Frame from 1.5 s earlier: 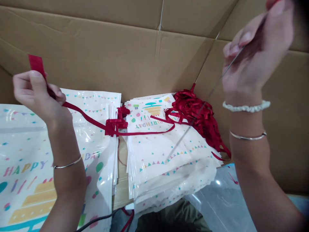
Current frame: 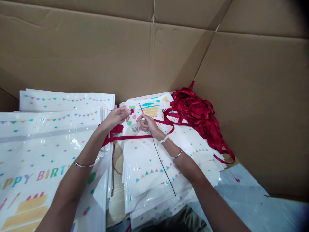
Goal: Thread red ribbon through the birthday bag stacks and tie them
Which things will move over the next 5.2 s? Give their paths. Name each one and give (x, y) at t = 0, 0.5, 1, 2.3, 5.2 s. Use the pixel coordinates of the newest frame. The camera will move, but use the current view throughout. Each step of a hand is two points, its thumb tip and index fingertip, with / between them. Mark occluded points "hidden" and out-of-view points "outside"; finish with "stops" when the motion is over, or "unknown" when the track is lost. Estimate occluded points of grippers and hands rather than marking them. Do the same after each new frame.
red ribbon strand: (125, 137) (122, 138) (122, 137) (126, 137) (120, 152)
thin metal threading rod: (157, 152) (157, 151) (158, 149) (159, 152) (65, 158)
left hand: (134, 113)/(129, 116) (128, 116)/(126, 118) (127, 117)/(126, 118) (135, 107)/(137, 112) (134, 136)/(120, 142)
right hand: (140, 113)/(138, 121) (134, 119)/(134, 130) (133, 121)/(134, 131) (136, 117)/(136, 128) (136, 154)/(137, 153)

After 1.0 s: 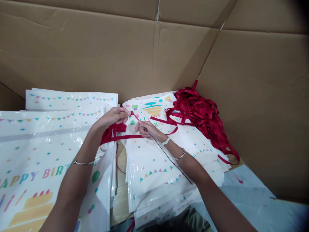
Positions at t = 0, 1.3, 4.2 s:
red ribbon strand: (126, 137) (130, 136) (125, 151)
thin metal threading rod: (162, 149) (163, 151) (80, 150)
left hand: (131, 116)/(129, 117) (139, 106)/(141, 112) (140, 135)/(125, 141)
right hand: (137, 120)/(137, 131) (140, 116)/(140, 128) (139, 154)/(140, 153)

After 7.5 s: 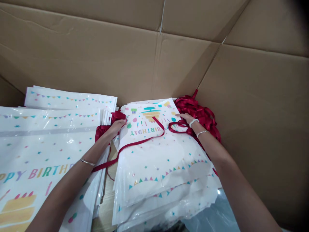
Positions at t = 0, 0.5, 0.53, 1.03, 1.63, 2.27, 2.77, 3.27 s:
left hand: (129, 122)/(125, 124) (126, 119)/(125, 121) (126, 120)/(125, 121) (127, 120)/(125, 122) (131, 117)/(130, 122) (130, 115)/(129, 119) (130, 118)/(126, 122) unknown
right hand: (175, 116)/(179, 115) (175, 116)/(180, 113) (175, 116)/(180, 113) (175, 117)/(180, 112) (173, 115)/(179, 109) (173, 112)/(178, 106) (172, 111)/(173, 107) (174, 110)/(179, 103)

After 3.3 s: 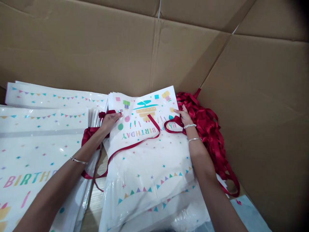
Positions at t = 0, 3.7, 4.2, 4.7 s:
stack of white birthday bags: (150, 158) (150, 156) (146, 159) (145, 166)
right hand: (173, 111)/(180, 102) (168, 91)/(168, 95) (129, 98)/(130, 96) (145, 125)/(143, 125)

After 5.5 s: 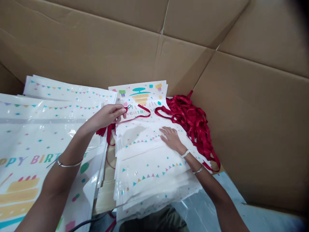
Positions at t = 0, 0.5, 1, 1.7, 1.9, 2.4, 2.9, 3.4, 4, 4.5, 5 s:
thin metal threading rod: (84, 134) (50, 130) (56, 139) (66, 143) (66, 143) (66, 143) (66, 143) (67, 143) (66, 144) (63, 145) (66, 144)
left hand: (127, 110)/(124, 118) (119, 125)/(108, 126) (117, 127)/(107, 130) (120, 132)/(112, 136) stops
right hand: (161, 136)/(159, 130) (122, 134)/(127, 133) (123, 133)/(125, 132) (128, 133)/(129, 136) (126, 133)/(127, 134) (123, 132)/(128, 135) (126, 133)/(127, 137) (126, 135)/(126, 135) (125, 135)/(125, 135) (121, 135)/(127, 135) (121, 133)/(127, 133)

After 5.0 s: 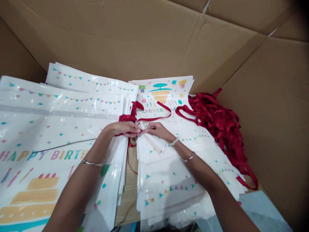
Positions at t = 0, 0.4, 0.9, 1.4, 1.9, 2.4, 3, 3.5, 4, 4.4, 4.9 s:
thin metal threading rod: (89, 140) (90, 140) (83, 141) (83, 139) (79, 142) (73, 142) (74, 142) (73, 143) (75, 142) (75, 140) (80, 139)

